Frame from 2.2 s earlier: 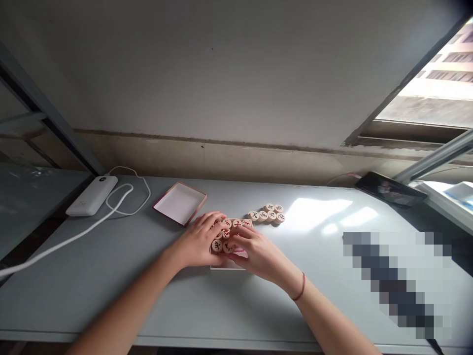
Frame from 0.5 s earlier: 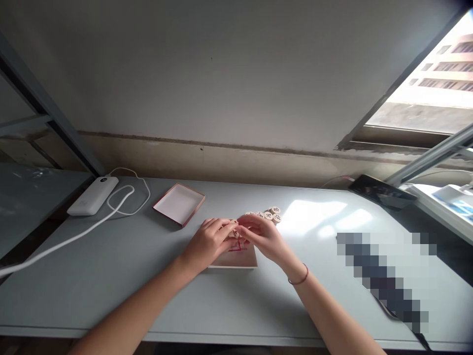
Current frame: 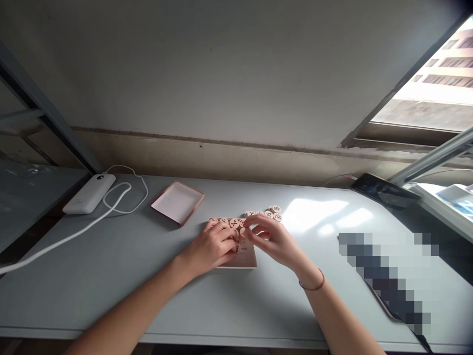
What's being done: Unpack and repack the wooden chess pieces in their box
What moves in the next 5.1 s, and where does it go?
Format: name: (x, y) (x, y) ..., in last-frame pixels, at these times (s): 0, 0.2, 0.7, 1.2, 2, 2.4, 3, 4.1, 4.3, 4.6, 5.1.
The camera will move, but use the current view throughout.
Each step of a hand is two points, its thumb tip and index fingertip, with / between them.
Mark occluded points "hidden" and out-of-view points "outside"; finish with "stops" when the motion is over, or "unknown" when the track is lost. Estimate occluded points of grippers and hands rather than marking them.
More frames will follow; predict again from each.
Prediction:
round wooden chess piece, black character: (245, 232) (242, 242) (236, 245) stops
round wooden chess piece, black character: (276, 209) (276, 209) (276, 209) (273, 209) (248, 231) (256, 232) (255, 234) (246, 241) stops
round wooden chess piece, black character: (251, 215) (251, 215) (251, 215) (251, 215) (251, 215) (251, 215) (251, 215) (251, 215) (251, 215) (252, 217) (237, 227)
round wooden chess piece, black character: hidden hidden hidden hidden (242, 235) (245, 247) (246, 252) hidden hidden hidden hidden
left hand: (234, 250)/(233, 253) (231, 249)/(230, 240) (226, 251)/(233, 224) (225, 252)/(231, 225) (249, 238)/(252, 229) (240, 250)/(246, 250) (247, 255)/(245, 249) (224, 252)/(234, 223) (225, 252)/(233, 224) (229, 250)/(234, 220) (229, 236)/(238, 230)
right hand: (246, 233)/(243, 231) (242, 250)/(234, 245) (238, 249)/(236, 249) (268, 207)/(275, 213) (248, 235)/(249, 231) (258, 232)/(259, 231) (256, 236)/(256, 233) (248, 240)/(246, 238) (256, 221)/(245, 209) (254, 220)/(245, 215) (240, 232)/(237, 223)

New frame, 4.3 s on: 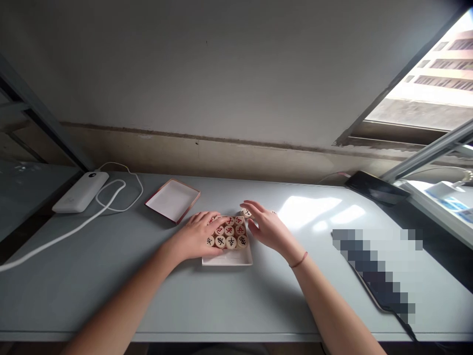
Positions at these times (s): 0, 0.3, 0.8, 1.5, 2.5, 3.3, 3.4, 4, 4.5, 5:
round wooden chess piece, black character: (247, 212) (248, 215) (233, 225) (230, 239) (209, 257) hidden hidden hidden hidden hidden
round wooden chess piece, black character: (256, 212) (256, 212) (256, 212) (256, 212) (256, 212) (235, 225) (233, 227) (240, 224) (237, 233) (221, 247)
left hand: (221, 249)/(229, 222) (225, 248)/(230, 218) (225, 234)/(234, 228) (211, 262)/(219, 256) (215, 276)/(224, 238) (232, 233)/(237, 219) (231, 232)/(235, 222) (223, 253)/(224, 254) (219, 246)/(223, 250) (214, 232)/(221, 236)
right hand: (252, 219)/(241, 207) (250, 218)/(241, 213) (236, 230)/(233, 221) (235, 241)/(226, 234) (234, 237)/(228, 239) (234, 230)/(232, 223) (233, 231)/(230, 224) (238, 231)/(236, 224) (234, 241)/(234, 235) (219, 258)/(223, 253)

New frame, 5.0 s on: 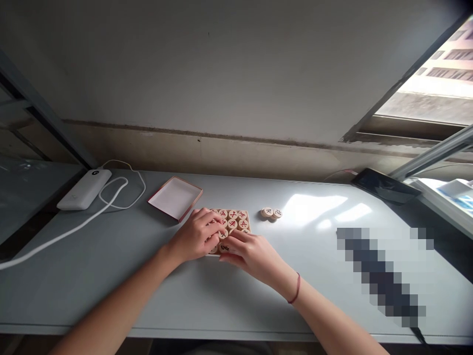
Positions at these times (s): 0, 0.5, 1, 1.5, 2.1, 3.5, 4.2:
round wooden chess piece, black character: (268, 212) (267, 213) (267, 214) (237, 231) (250, 228) (235, 242) (235, 242)
round wooden chess piece, black character: (277, 213) (277, 213) (277, 213) (277, 213) (277, 213) (275, 214) (253, 224)
left hand: (216, 230)/(224, 234) (234, 260)/(231, 249) (236, 261)/(238, 244) (236, 238)/(241, 226) (234, 250)/(235, 252) (244, 247)/(244, 237) (242, 238)/(248, 233)
right hand: (221, 256)/(226, 251) (264, 218)/(257, 207) (268, 216)/(260, 214) (238, 236)/(236, 229) (251, 233)/(246, 229) (276, 214)/(270, 212) (252, 227)/(249, 224)

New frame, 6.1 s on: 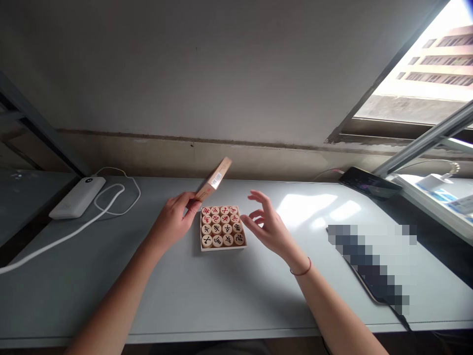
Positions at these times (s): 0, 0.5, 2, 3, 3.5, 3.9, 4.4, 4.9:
printed chess box lid: (211, 183) (220, 208) (223, 220) stops
left hand: (197, 204)/(198, 204) (198, 203)/(199, 197) (206, 205)/(209, 212) (211, 269)/(210, 274) (197, 202)/(196, 208) (196, 204)/(194, 211) (196, 204)/(194, 211) (195, 205)/(191, 215)
right hand: (245, 217)/(248, 194) (242, 210)/(239, 197) (246, 208)/(248, 214) (244, 201)/(246, 210) (245, 201)/(246, 210) (243, 203)/(247, 214) stops

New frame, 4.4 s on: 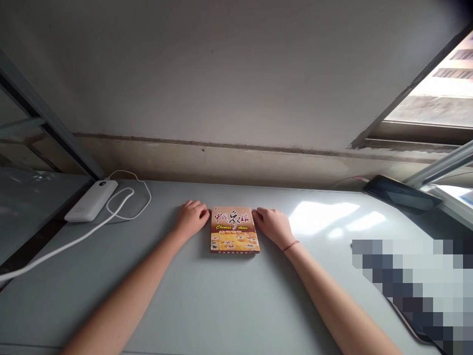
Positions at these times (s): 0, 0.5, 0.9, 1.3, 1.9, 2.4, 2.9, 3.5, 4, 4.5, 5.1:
cardboard chess box base: hidden hidden hidden (241, 239) (235, 230) (230, 234) (228, 236) (228, 239) (228, 239) (228, 239) (229, 246)
printed chess box lid: (234, 231) (234, 231) (236, 231) (230, 218) (189, 228) (184, 230) (178, 228) stops
round wooden chess piece, red character: hidden hidden hidden hidden (216, 212) (216, 212) hidden hidden hidden (213, 222) (229, 223)
left hand: (206, 210)/(204, 218) (206, 211)/(201, 222) (238, 238)/(239, 220) (235, 239)/(249, 218) (173, 232)/(169, 221) (184, 246)/(190, 249) (208, 214)/(206, 216) (211, 217)/(208, 220) (210, 220)/(209, 222) (213, 224)/(212, 226) (231, 227)/(231, 223)
right hand: (256, 212)/(260, 223) (255, 212)/(260, 224) (251, 208)/(251, 225) (249, 214)/(240, 206) (254, 213)/(247, 209) (249, 218)/(241, 212) (247, 219)/(239, 214) (247, 221)/(238, 215) (246, 221)/(238, 216) (246, 223)/(238, 217) (236, 230)/(231, 218)

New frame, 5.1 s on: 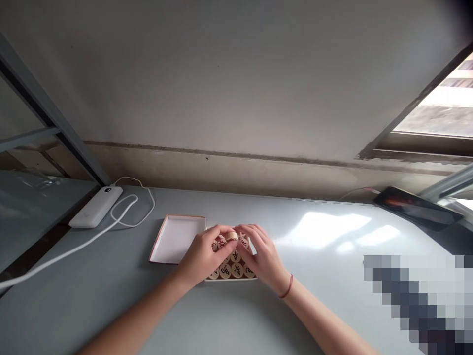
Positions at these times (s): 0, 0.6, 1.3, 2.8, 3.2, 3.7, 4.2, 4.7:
round wooden chess piece, red character: (232, 236) (259, 221) hidden hidden hidden hidden hidden hidden
round wooden chess piece, red character: (227, 240) (228, 231) (263, 219) (258, 205) stops
round wooden chess piece, red character: (227, 222) (227, 222) (227, 222) hidden (254, 211) (259, 209) (264, 212) hidden
round wooden chess piece, red character: hidden hidden hidden hidden (230, 217) (230, 221) (270, 208) (266, 208)
left hand: (234, 239)/(234, 235) (228, 236)/(229, 225) (205, 230)/(211, 228) (224, 227)/(222, 231) (230, 220)/(228, 219) (232, 227)/(231, 217) (231, 229)/(235, 218) (229, 227)/(234, 222)
right hand: (239, 242)/(234, 230) (250, 226)/(250, 217) (263, 223)/(260, 218) (249, 223)/(246, 219) (254, 218)/(251, 212) (254, 216)/(253, 212) (268, 209)/(269, 207) (265, 210)/(265, 208)

